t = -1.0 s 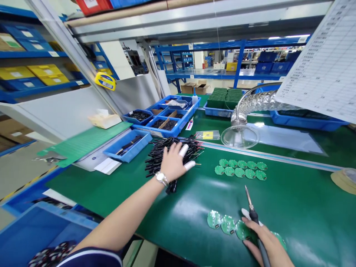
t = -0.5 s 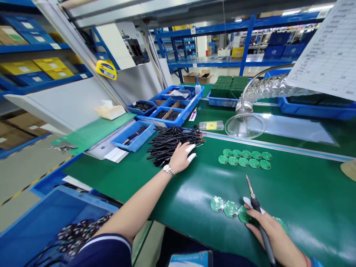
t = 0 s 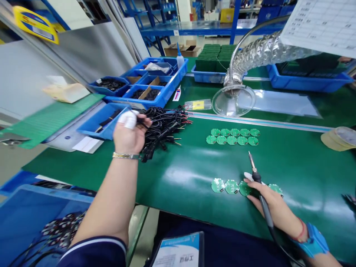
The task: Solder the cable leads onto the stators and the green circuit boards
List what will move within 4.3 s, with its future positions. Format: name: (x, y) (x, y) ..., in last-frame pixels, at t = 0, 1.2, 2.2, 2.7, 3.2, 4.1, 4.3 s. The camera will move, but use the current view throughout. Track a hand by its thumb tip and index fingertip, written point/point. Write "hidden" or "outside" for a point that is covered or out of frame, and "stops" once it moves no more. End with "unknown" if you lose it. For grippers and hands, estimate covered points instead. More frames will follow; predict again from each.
soldering iron: (260, 191) (257, 196) (253, 200) (270, 216) (266, 214) (261, 219) (262, 218)
short black connector cable: (142, 130) (183, 195) (184, 188) stops
left hand: (147, 118)/(149, 119) (218, 192)/(221, 192) (217, 185)/(218, 185) stops
right hand: (251, 197)/(247, 186) (243, 198)/(242, 187) (243, 197)/(237, 190) (250, 206)/(245, 200) (248, 206)/(242, 199) stops

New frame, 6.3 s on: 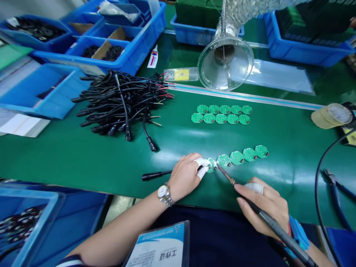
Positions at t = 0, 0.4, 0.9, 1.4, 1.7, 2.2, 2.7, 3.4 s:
soldering iron: (255, 208) (246, 213) (244, 212) (255, 209) (240, 175) (246, 180) (254, 211) (252, 212)
right hand: (240, 197)/(235, 186) (230, 198)/(224, 188) (230, 199)/(223, 189) (237, 193)/(233, 182) (233, 171)/(227, 163) (236, 175)/(231, 166) (235, 198)/(228, 191) (235, 199)/(227, 191)

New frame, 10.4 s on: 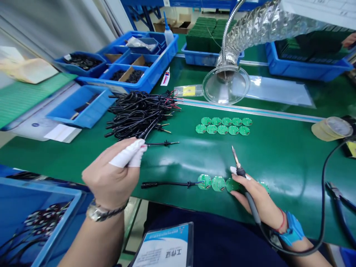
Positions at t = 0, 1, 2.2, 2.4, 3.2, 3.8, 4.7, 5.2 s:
soldering iron: (247, 191) (226, 182) (254, 196) (254, 196) (258, 196) (253, 196) (258, 193) (257, 193)
long bundled black cable: (139, 141) (146, 171) (158, 167) (157, 168) (158, 167) (158, 166) (159, 166) (162, 168)
left hand: (152, 154)/(153, 146) (207, 177)/(208, 178) (205, 177)/(206, 177) (205, 177)/(205, 178) (205, 177)/(205, 177) (205, 178)/(206, 178) (204, 178)/(206, 177) (203, 180)/(203, 183)
right hand: (236, 192)/(233, 179) (217, 180)/(213, 171) (236, 193)/(231, 186) (237, 193)/(231, 186) (240, 194)/(234, 187) (235, 193)/(229, 187) (240, 190)/(235, 184) (239, 191)/(234, 184)

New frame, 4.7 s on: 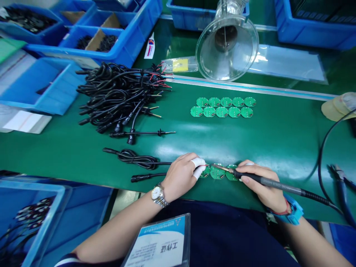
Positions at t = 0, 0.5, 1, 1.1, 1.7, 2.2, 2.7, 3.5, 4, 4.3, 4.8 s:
soldering iron: (264, 181) (263, 182) (260, 184) (259, 185) (261, 186) (263, 192) (252, 185) (248, 177) (255, 175) (247, 174) (253, 184)
long bundled black cable: (140, 159) (142, 160) (143, 161) (143, 161) (144, 160) (143, 160) (142, 161) (132, 181) stops
short black connector cable: (142, 133) (142, 133) (142, 133) (142, 133) (142, 133) (142, 133) (142, 133) (150, 129) (171, 160) (180, 165) (176, 162)
left hand: (203, 166)/(204, 165) (202, 168)/(201, 171) (201, 167)/(202, 171) (202, 167)/(202, 171) (204, 168)/(202, 171) (203, 168)/(201, 171) (196, 168)/(196, 162) (164, 132)/(162, 131) (205, 154)/(210, 154) (219, 169)/(224, 167) (212, 168)/(212, 169)
right hand: (242, 178)/(237, 172) (241, 179)/(236, 173) (240, 182)/(233, 176) (239, 183)/(232, 176) (241, 185)/(234, 179) (243, 184)/(239, 175) (240, 184)/(235, 174) (237, 179)/(233, 165) (234, 171)/(236, 159) (228, 170)/(230, 158) (236, 177)/(233, 171)

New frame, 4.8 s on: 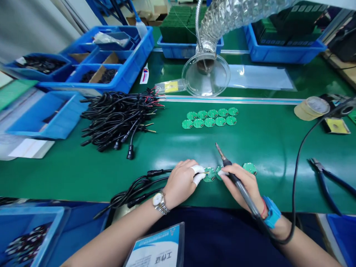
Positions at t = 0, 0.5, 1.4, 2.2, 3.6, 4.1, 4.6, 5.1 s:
soldering iron: (238, 182) (250, 204) (245, 208) (237, 176) (241, 213) (244, 215) (254, 192) (251, 208)
right hand: (224, 178)/(220, 172) (234, 194)/(226, 188) (229, 197)/(222, 190) (228, 176)/(223, 163) (227, 201)/(220, 193) (229, 201)/(222, 193) (238, 186)/(233, 177) (235, 200)/(226, 193)

